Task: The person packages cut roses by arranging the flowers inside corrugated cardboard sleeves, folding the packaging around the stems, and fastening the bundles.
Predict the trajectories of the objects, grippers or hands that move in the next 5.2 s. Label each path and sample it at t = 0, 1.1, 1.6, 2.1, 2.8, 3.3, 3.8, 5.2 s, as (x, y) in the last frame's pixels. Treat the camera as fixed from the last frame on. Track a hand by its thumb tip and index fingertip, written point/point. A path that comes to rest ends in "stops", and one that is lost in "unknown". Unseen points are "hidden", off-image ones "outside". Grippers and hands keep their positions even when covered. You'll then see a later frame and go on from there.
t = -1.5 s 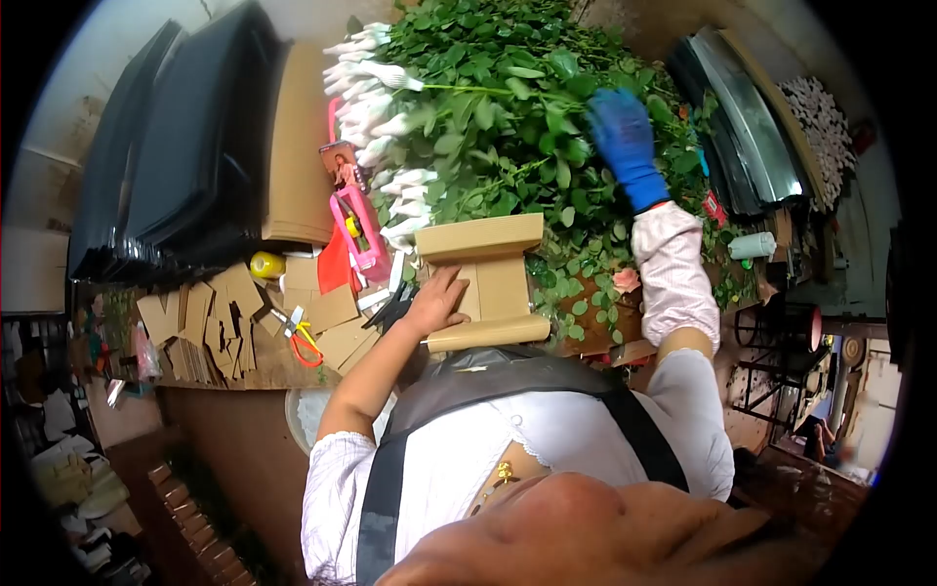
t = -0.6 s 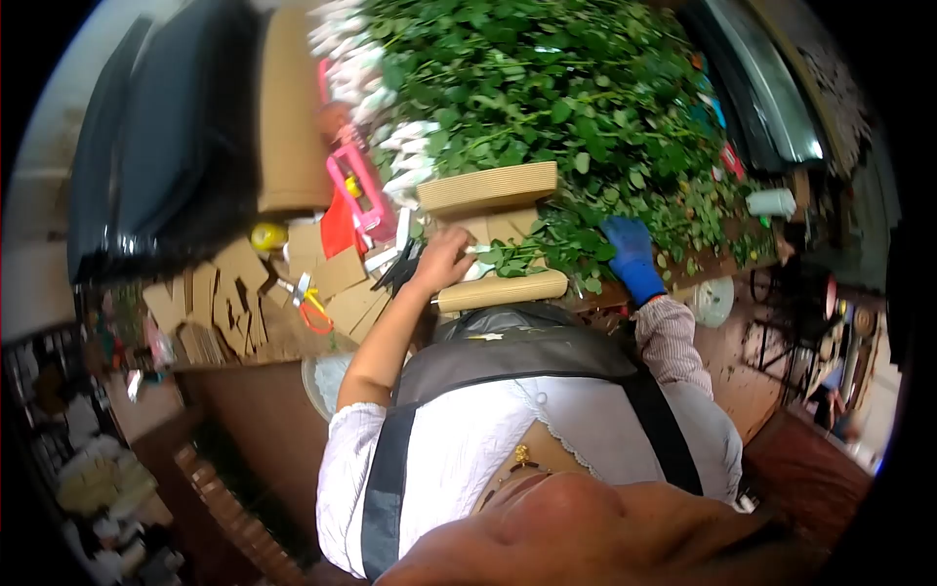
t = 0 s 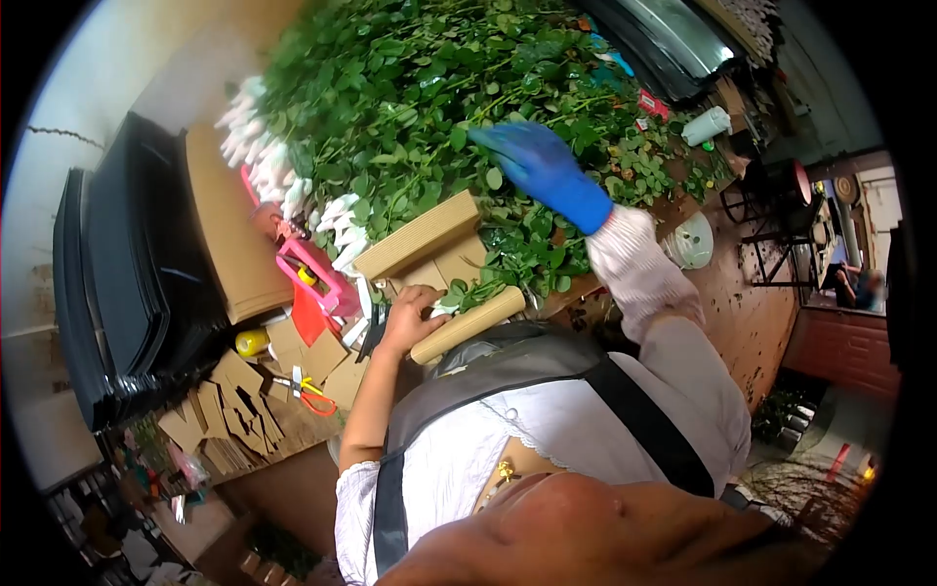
long-stemmed rose: hidden (384, 89) (448, 121) (502, 238) (504, 258) (504, 258) hidden hidden
long-stemmed rose: hidden hidden hidden hidden (445, 147) (462, 153) (500, 243) hidden
left hand: (445, 318)/(442, 295) (436, 300)/(434, 296) (437, 302)/(433, 298) (434, 301)/(415, 274) (424, 301)/(427, 276) (429, 291)/(425, 284) (428, 293)/(404, 272) (434, 288)/(421, 273)
right hand: (498, 153)/(472, 128) (387, 90)/(365, 86) (518, 73)/(490, 54) (543, 211)/(512, 212) (461, 147)/(429, 137) (522, 149)/(481, 139) (510, 233)/(502, 230) (477, 79)/(455, 65)

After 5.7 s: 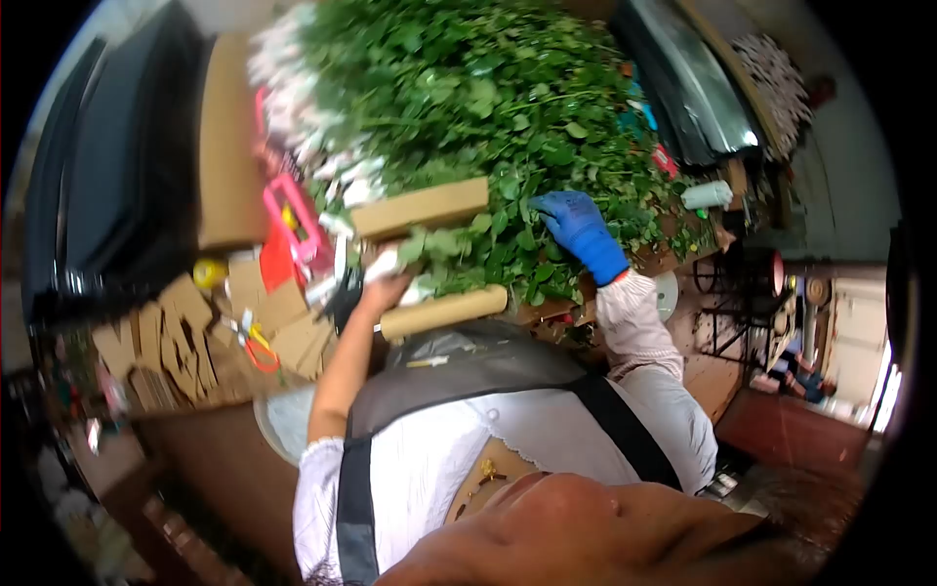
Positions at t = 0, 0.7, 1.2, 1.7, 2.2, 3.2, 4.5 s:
long-stemmed rose: (512, 227) (479, 237) hidden hidden hidden hidden hidden
white mesh bud sleeve: hidden (398, 244) (360, 259) (343, 275) (341, 289) hidden hidden
white mesh bud sleeve: hidden (412, 295) (412, 295) (412, 295) (412, 295) (405, 290) (367, 315)
left hand: (412, 272)/(400, 255) (401, 250)/(392, 249) (368, 257)/(359, 266) (352, 264)/(354, 268) (352, 288)/(351, 295) (404, 300)/(391, 299) (362, 317)/(358, 311)
right hand: (545, 214)/(531, 199) (432, 249)/(441, 236) (433, 247)/(440, 238) (431, 251)/(440, 240) (429, 256)/(438, 241) (430, 291)/(432, 282) (424, 289)/(430, 286)

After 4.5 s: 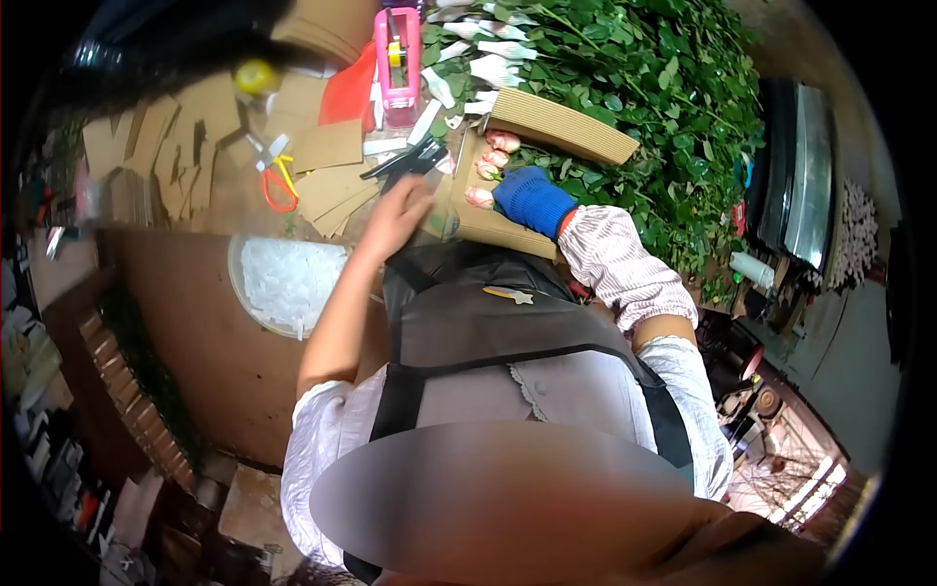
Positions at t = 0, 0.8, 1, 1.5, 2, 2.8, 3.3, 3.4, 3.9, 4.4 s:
large corrugated cardboard sheet: (322, 26) (322, 26) (322, 26) (322, 26) (322, 26) (322, 26) (322, 26) (322, 26) outside (617, 31)
left hand: (431, 198)/(426, 188) (484, 196)/(478, 174) (487, 187)/(479, 178) (488, 182)/(485, 160) (488, 174)/(481, 153) (492, 162)/(481, 146) (451, 137)/(439, 123) (379, 85)/(363, 72) (334, 4)/(324, 17) (523, 212)/(542, 193)
right hand: (500, 199)/(504, 198) (506, 193)/(502, 186) (517, 179)/(520, 161) (503, 180)/(502, 169) (509, 167)/(512, 151) (515, 166)/(505, 149) (530, 171)/(529, 143) (534, 182)/(533, 154) (512, 201)/(509, 179) (595, 187)/(568, 146)

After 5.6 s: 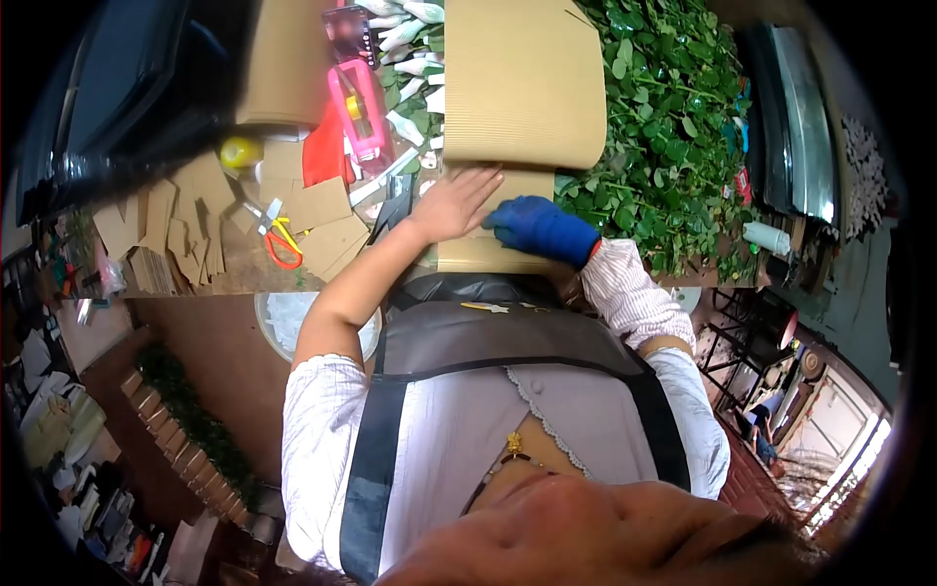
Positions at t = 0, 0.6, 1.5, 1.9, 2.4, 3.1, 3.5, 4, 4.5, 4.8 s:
large corrugated cardboard sheet: (520, 139) (508, 139) (519, 117) (517, 117) (521, 126) (509, 132) (527, 109) (513, 136) stops
small flat cardboard piece: (318, 202) (318, 202) (293, 222) (308, 222) (484, 204) (482, 202) (487, 201) (487, 204) (497, 194) (497, 194)
long-stemmed rose: hidden hidden hidden hidden hidden hidden hidden (600, 78) (606, 227) (599, 232)
left hand: (485, 213)/(498, 179) (492, 218)/(496, 181) (491, 210)/(499, 177) (488, 223)/(495, 181) (478, 216)/(489, 187) (473, 213)/(475, 204) (476, 214)/(478, 206) (472, 216)/(475, 205) (475, 243)/(478, 177) (482, 242)/(490, 195)
right hand: (502, 237)/(494, 227) (455, 150)/(438, 104) (300, 230)/(276, 194) (332, 230)/(324, 214) (495, 208)/(510, 221) (582, 163)/(578, 138) (605, 102)/(618, 72) (615, 101)/(615, 84) (637, 241)/(633, 225) (630, 245)/(626, 233)

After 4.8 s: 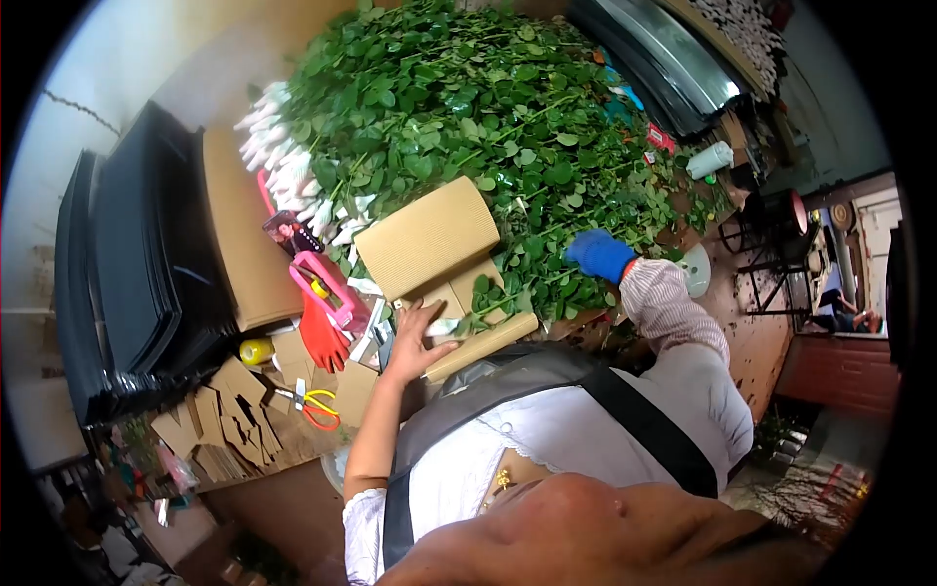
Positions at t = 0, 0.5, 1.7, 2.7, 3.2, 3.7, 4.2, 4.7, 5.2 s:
long-stemmed rose: (549, 278) (530, 285) (530, 285) hidden hidden hidden hidden hidden hidden
long-stemmed rose: hidden (462, 141) (467, 115) (522, 282) hidden hidden hidden hidden hidden
long-stemmed rose: hidden hidden hidden (495, 189) (696, 137) (722, 133) (527, 269) (522, 278) hidden
long-stemmed rose: hidden hidden hidden hidden hidden hidden hidden (502, 181) (585, 102)
left hand: (455, 344)/(442, 305) (451, 343)/(448, 328) (451, 345)/(450, 332) (446, 335)/(447, 321) (446, 329)/(447, 322) (445, 330)/(443, 319) (445, 326)/(417, 296) (442, 327)/(438, 310) (444, 320)/(438, 312)
right hand: (587, 269)/(579, 262) (479, 142)/(469, 131) (488, 119)/(476, 100) (509, 213)/(501, 189) (694, 139)/(691, 125) (732, 156)/(738, 132) (560, 264)/(546, 259) (527, 205)/(516, 194) (617, 154)/(620, 138)

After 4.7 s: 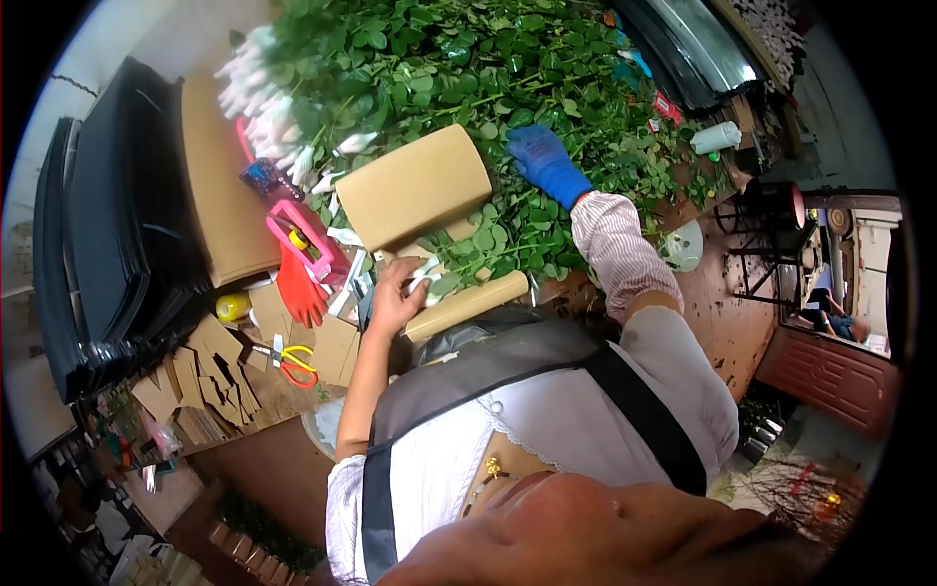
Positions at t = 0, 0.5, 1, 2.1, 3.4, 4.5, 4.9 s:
long-stemmed rose: (498, 132) (594, 59) (514, 213) hidden hidden hidden hidden
long-stemmed rose: hidden hidden hidden (563, 56) (487, 224) hidden hidden
white mesh bud sleeve: hidden hidden hidden hidden (404, 248) (393, 275) (365, 319)
left hand: (426, 282)/(422, 264) (428, 274)/(421, 266) (422, 273)/(405, 253) (425, 270)/(411, 246) (392, 255)/(395, 266) (404, 271)/(398, 277) (367, 310)/(366, 320)
right hand: (522, 159)/(511, 147) (625, 115)/(629, 99) (566, 204)/(550, 193) (640, 96)/(637, 83) (437, 241)/(442, 228) (441, 254)/(444, 233) (434, 264)/(432, 240)

